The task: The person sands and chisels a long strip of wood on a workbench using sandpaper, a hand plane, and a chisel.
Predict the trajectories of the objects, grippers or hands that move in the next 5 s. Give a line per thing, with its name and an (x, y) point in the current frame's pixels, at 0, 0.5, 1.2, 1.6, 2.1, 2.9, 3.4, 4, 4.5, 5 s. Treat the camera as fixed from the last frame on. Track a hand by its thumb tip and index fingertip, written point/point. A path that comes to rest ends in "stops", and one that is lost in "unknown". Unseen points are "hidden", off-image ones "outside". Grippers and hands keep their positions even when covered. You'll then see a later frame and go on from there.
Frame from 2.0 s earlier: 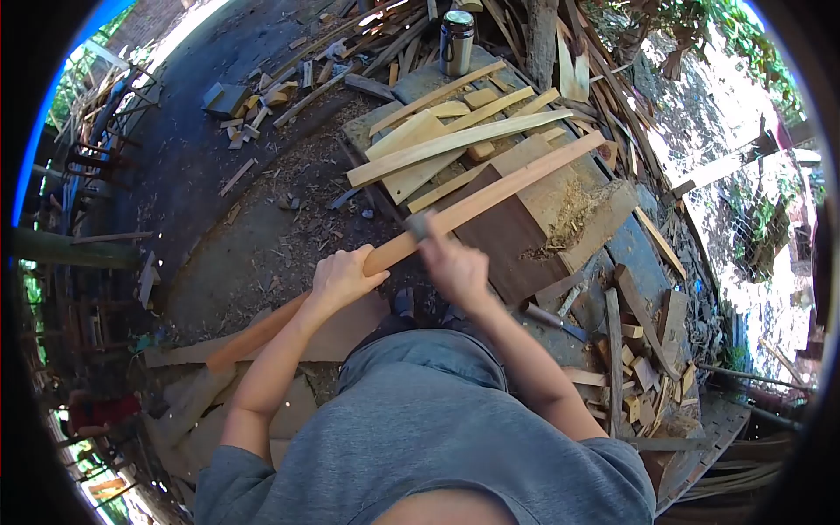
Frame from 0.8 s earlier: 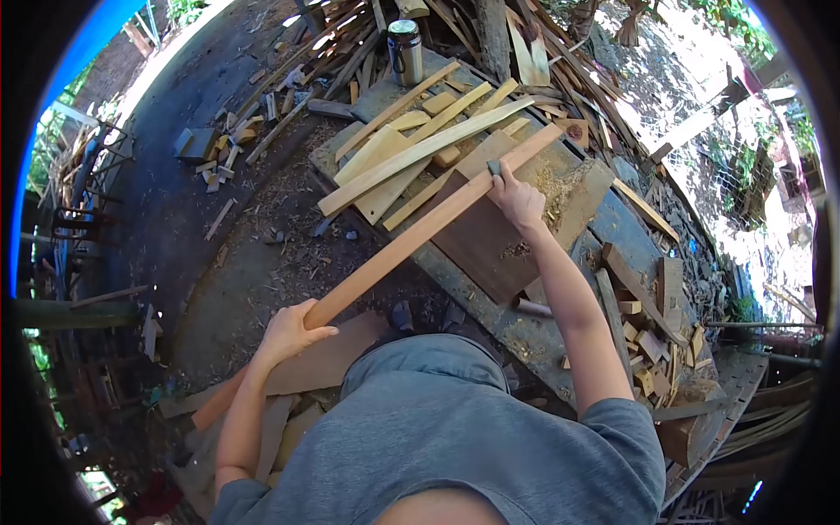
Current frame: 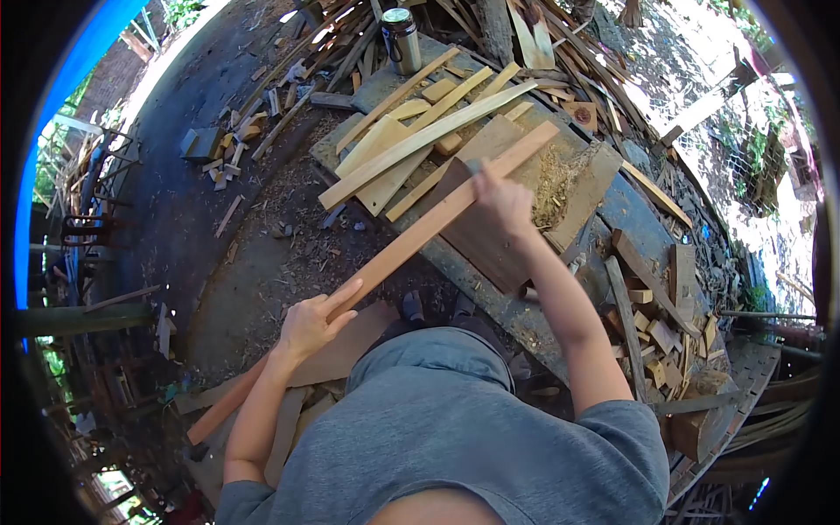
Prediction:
long reddish wood strip: (387, 260) (366, 267) (345, 260) (343, 260) (353, 268) (302, 281) (235, 230) outside (488, 173) (417, 236)
small gray sandpaper block: (475, 167) (507, 156) (454, 183) (475, 164) (506, 157) (570, 131) (502, 150) (434, 130) (485, 156) (475, 197)
left hand: (353, 316)/(358, 280) (325, 326)/(332, 290) (282, 324)/(291, 278) (264, 320)/(281, 272) (266, 334)/(287, 283) (238, 307)/(246, 277) (175, 216)/(177, 214) unknown
right hand: (476, 177)/(483, 163) (506, 166)/(514, 149) (472, 190)/(475, 166) (486, 171)/(489, 155) (513, 163)/(513, 151) (566, 139)/(575, 138) (497, 162)/(508, 152) (441, 147)/(440, 124) (487, 146)/(477, 149) (474, 190)/(471, 190)

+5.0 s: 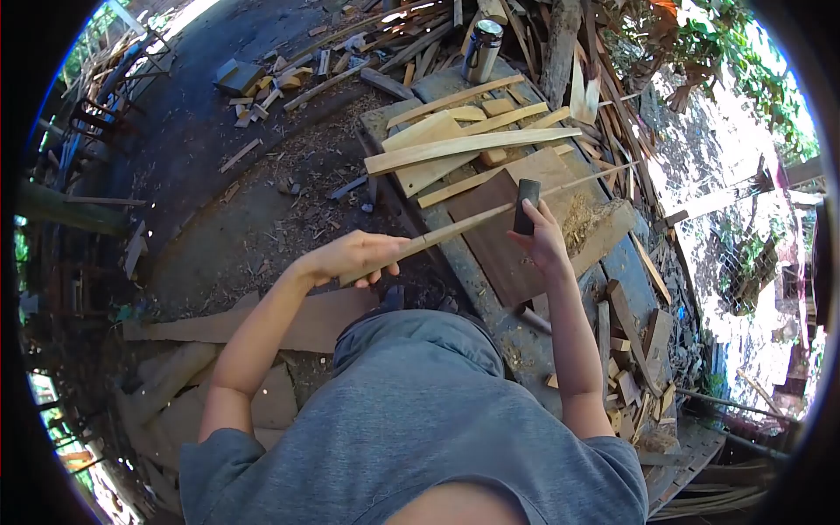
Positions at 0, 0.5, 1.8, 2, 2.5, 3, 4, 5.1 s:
long reddish wood strip: (479, 219) (499, 208) (526, 191) (539, 194) (549, 199) (556, 203) (561, 221) (551, 211)
small gray sandpaper block: (526, 206) (546, 195) (560, 335) (564, 338) (555, 317) (519, 342) stops
wide chisel with brown handle: (538, 322) (538, 322) (538, 322) (538, 322) (538, 322) (555, 329) (527, 362) (458, 351)
left hand: (395, 253)/(406, 244) (420, 226)/(441, 224) (409, 214)/(425, 228) (416, 256)/(426, 237) (426, 249)/(432, 273) (466, 246)/(473, 276) (512, 260)/(508, 290) (495, 258)/(494, 286)
right hand: (527, 200)/(522, 200) (540, 196)/(545, 178) (548, 338)/(558, 340) (543, 334)/(557, 333) (531, 317)/(536, 313) (531, 318)/(540, 319) (515, 367)/(534, 360) (443, 372)/(473, 354)

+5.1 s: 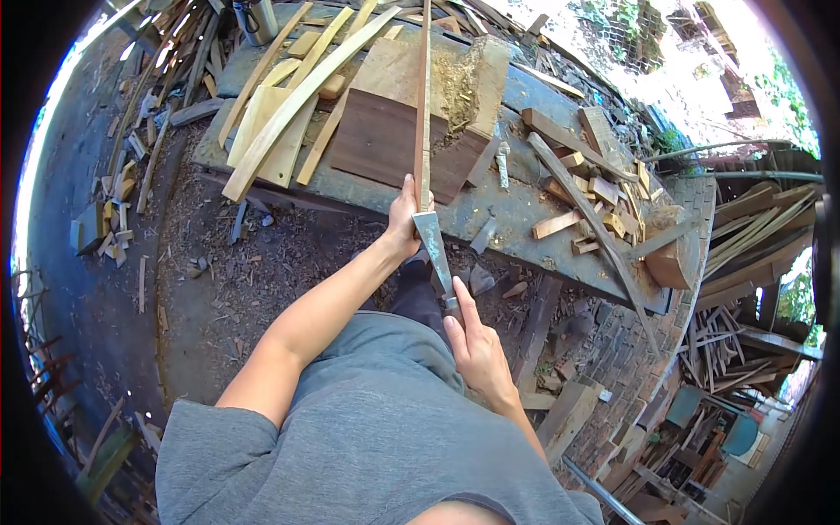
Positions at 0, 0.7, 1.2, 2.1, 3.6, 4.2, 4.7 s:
wide chisel with brown handle: (446, 289) (455, 290) (456, 269) (456, 243) (449, 254) (446, 240) (446, 244)
left hand: (406, 174)/(426, 200) (417, 158)/(439, 183) (416, 159)/(436, 182) (422, 165)/(446, 185) (408, 170)/(436, 189) (410, 156)/(434, 177) (406, 168)/(435, 186)
right hand: (450, 320)/(461, 280) (460, 311)/(471, 273) (466, 296)/(474, 258) (468, 266)/(476, 228) (453, 278)/(461, 242) (451, 263)/(460, 226) (450, 260)/(459, 223)

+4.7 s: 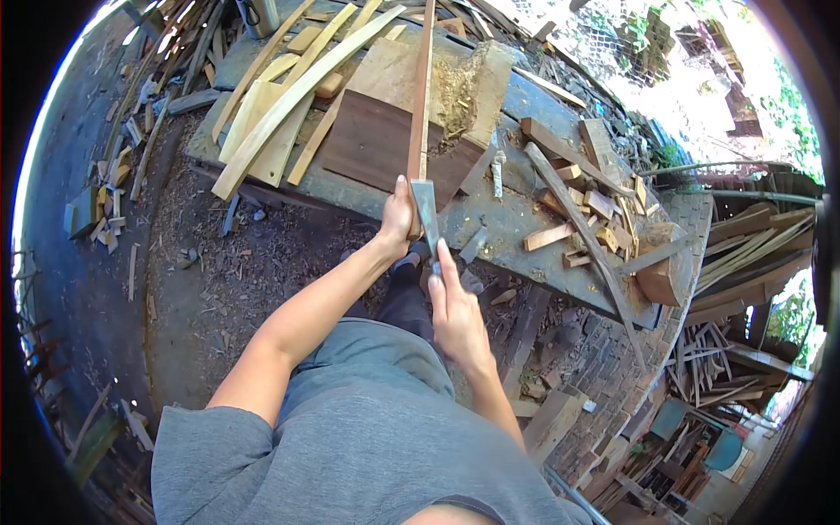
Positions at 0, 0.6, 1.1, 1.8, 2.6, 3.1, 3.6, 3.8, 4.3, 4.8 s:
wide chisel with brown handle: (433, 256) (430, 243) (423, 262) (436, 209) (434, 211) (429, 206) (427, 169) (422, 159) (429, 172) (428, 158)
left hand: (397, 175)/(425, 196) (397, 174)/(418, 202) (389, 172)/(412, 195) (400, 182)/(420, 211) (399, 193)/(419, 221) (392, 197)/(414, 227) (388, 198)/(408, 225) stops
right hand: (435, 275)/(446, 238) (433, 267)/(445, 230) (425, 292)/(437, 249) (437, 231)/(449, 199) (436, 228)/(447, 200) (432, 226)/(441, 195) (431, 186)/(437, 158) (424, 177)/(434, 151) (428, 185)/(439, 162) (428, 164)/(438, 142)

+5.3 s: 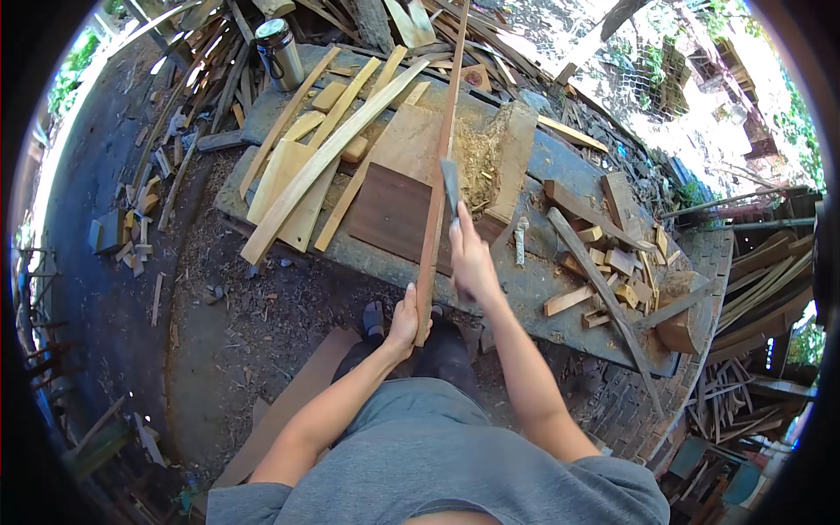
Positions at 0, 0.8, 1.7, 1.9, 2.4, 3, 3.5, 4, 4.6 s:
long reddish wood strip: (442, 157) (447, 157) (443, 176) (442, 169) (436, 187) (430, 189) (395, 197) (358, 235) (315, 196)
wide chisel with brown handle: (455, 214) (454, 165) (451, 201) (449, 227) (450, 206) (422, 260) (449, 210) (394, 172) (249, 216)
left hand: (410, 283)/(426, 312) (412, 281)/(427, 310) (410, 284)/(424, 314) (406, 281)/(419, 313) (389, 292)/(398, 324) (380, 299)/(394, 330) (316, 323)/(322, 358) (262, 368)/(277, 392) (264, 313)/(244, 249)
right hand: (455, 227)/(463, 204) (455, 172)/(466, 152) (453, 210)/(462, 187) (450, 240)/(462, 211) (451, 218)/(458, 197) (421, 275)/(435, 244) (437, 223)/(438, 210) (406, 188)/(398, 162) (286, 215)/(284, 203)

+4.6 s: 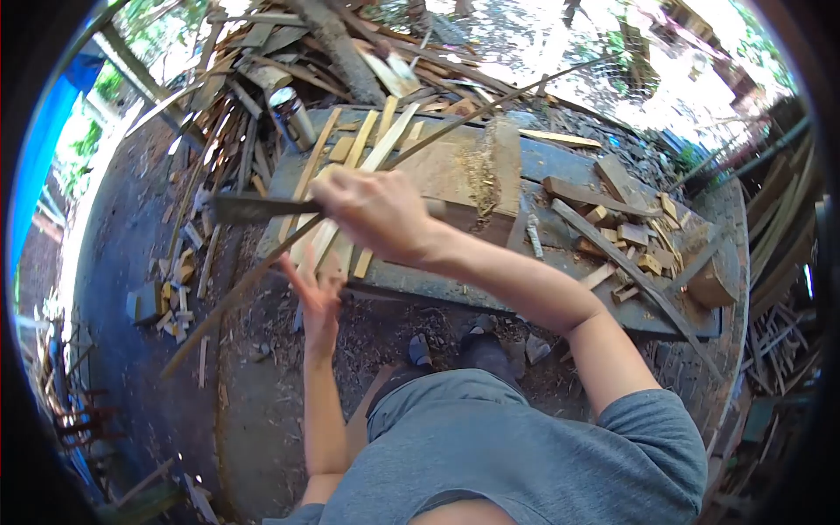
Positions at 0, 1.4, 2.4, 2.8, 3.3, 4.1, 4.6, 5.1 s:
long reddish wood strip: (354, 186) (428, 233) (427, 245) (426, 249) (424, 244) (424, 243) (421, 248) (430, 256)
wide chisel with brown handle: (308, 206) (509, 281) (448, 268) (442, 269) (440, 262) (442, 246) (447, 235) (445, 257)
left hand: (321, 292)/(299, 251) (421, 221)/(438, 234) (422, 240)/(430, 236) (421, 244)/(427, 240) (419, 245)/(427, 241) (415, 256)/(429, 255) (410, 267)/(425, 265) (414, 282)/(426, 278)
right hand: (335, 203)/(333, 194) (495, 284)/(502, 261) (447, 277)/(453, 249) (441, 280)/(448, 253) (440, 274)/(448, 247) (442, 250)/(449, 228) (444, 242)/(454, 222) (444, 264)/(456, 238)

